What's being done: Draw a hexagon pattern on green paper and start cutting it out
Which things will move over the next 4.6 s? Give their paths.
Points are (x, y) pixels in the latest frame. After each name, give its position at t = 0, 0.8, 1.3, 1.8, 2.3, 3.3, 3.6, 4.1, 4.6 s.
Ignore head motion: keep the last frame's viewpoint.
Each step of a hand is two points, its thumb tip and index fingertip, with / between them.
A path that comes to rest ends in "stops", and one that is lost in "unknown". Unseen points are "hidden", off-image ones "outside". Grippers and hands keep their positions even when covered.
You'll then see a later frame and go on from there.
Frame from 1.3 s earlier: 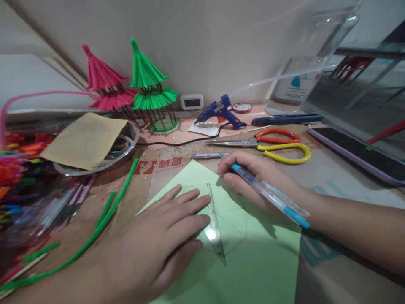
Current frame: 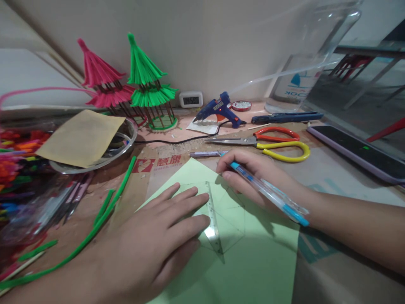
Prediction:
clear triangular ruler: (209, 220) (207, 221) (207, 221) (206, 222) (208, 223) (195, 215) (197, 216) (197, 210) (196, 208)
blue and clear pen: (266, 193) (266, 192) (265, 192) (266, 193) (281, 179) (258, 167) stops
left hand: (193, 234)/(211, 227) (192, 236)/(211, 227) (191, 235)/(210, 228) (192, 235)/(211, 227) (191, 237)/(212, 227) (188, 233)/(210, 227) (189, 234)/(212, 227) (186, 233)/(212, 224) (183, 233)/(211, 223)
right hand: (225, 177)/(220, 174) (226, 176)/(220, 174) (226, 175)/(220, 174) (226, 176)/(220, 175) (223, 168)/(207, 168) (219, 182)/(220, 186) stops

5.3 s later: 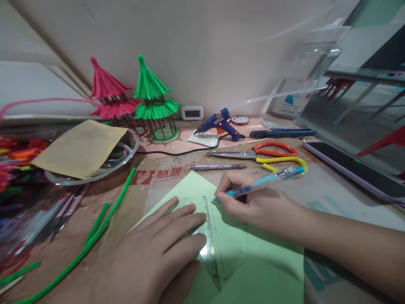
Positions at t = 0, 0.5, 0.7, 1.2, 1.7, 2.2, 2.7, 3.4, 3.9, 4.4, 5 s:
light green paper sheet: (206, 270) (206, 270) (206, 270) (206, 270) outside (160, 254) (169, 260) stops
clear triangular ruler: (204, 240) hidden hidden hidden hidden hidden hidden hidden (219, 261) (220, 249) (221, 250)
blue and clear pen: (259, 184) (252, 183) (249, 178) (252, 168) (257, 168) (268, 167) (261, 165) (264, 168) (274, 169) stops
left hand: (186, 251)/(207, 246) (191, 258)/(208, 247) (192, 258)/(207, 250) (145, 244)/(145, 209) (149, 232)/(150, 213) (179, 195)/(182, 178) (229, 261)/(228, 215) (219, 251)/(215, 216) (209, 240)/(211, 235) (210, 240)/(210, 233) (210, 245)/(210, 234)
right hand: (221, 197)/(222, 202) (220, 197)/(221, 201) (219, 191)/(222, 195) (221, 173)/(224, 178) (227, 171)/(221, 176) (234, 167)/(225, 171) (231, 166)/(224, 172) (229, 169)/(224, 176) (229, 169)/(224, 177) stops

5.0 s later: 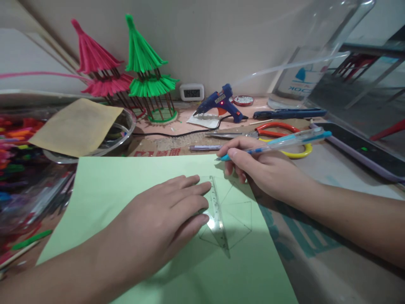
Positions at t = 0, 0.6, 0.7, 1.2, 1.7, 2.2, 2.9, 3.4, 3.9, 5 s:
blue and clear pen: (273, 146) (272, 147) (272, 147) (271, 148) (272, 148) (271, 148) (269, 149) (266, 156) (263, 157) (262, 158)
right hand: (226, 149)/(221, 159) (225, 149)/(221, 158) (226, 149)/(221, 159) (225, 149)/(220, 158) (225, 150)/(220, 159) (224, 150)/(220, 159) (226, 152)/(220, 160) (225, 170)/(231, 174) stops

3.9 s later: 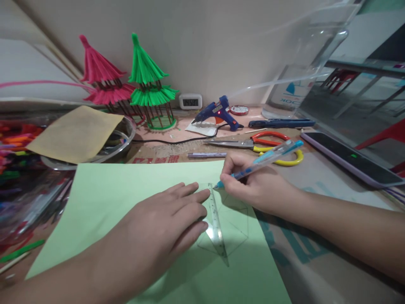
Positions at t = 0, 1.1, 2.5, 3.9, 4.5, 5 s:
light green paper sheet: (163, 235) (163, 235) (163, 235) (175, 225) (189, 211) (189, 210)
clear triangular ruler: (211, 222) (211, 223) (211, 222) (205, 229) (213, 209) (202, 222)
blue and clear pen: (258, 165) (257, 166) (255, 165) (279, 169) (260, 158) (265, 151)
left hand: (204, 225)/(205, 217) (205, 226)/(203, 221) (204, 225)/(202, 222) (148, 171)/(149, 158) (209, 234)/(217, 210) (193, 217)/(215, 212)
right hand: (223, 178)/(229, 182) (223, 179)/(229, 182) (223, 177)/(228, 181) (222, 169)/(225, 173) (227, 182)/(249, 184) (232, 180)/(251, 182)

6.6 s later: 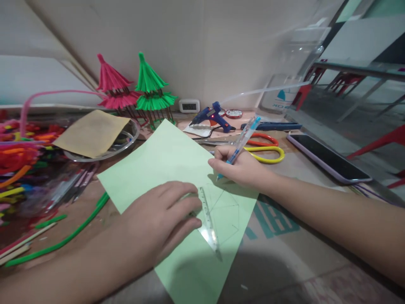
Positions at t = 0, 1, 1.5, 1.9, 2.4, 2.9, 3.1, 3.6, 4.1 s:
left hand: (198, 217)/(198, 212) (191, 218)/(202, 222) (196, 218)/(204, 214) (195, 218)/(202, 212) (195, 221)/(208, 221) stops
right hand: (209, 162)/(223, 167) (200, 165)/(218, 177) (200, 167)/(217, 178) stops

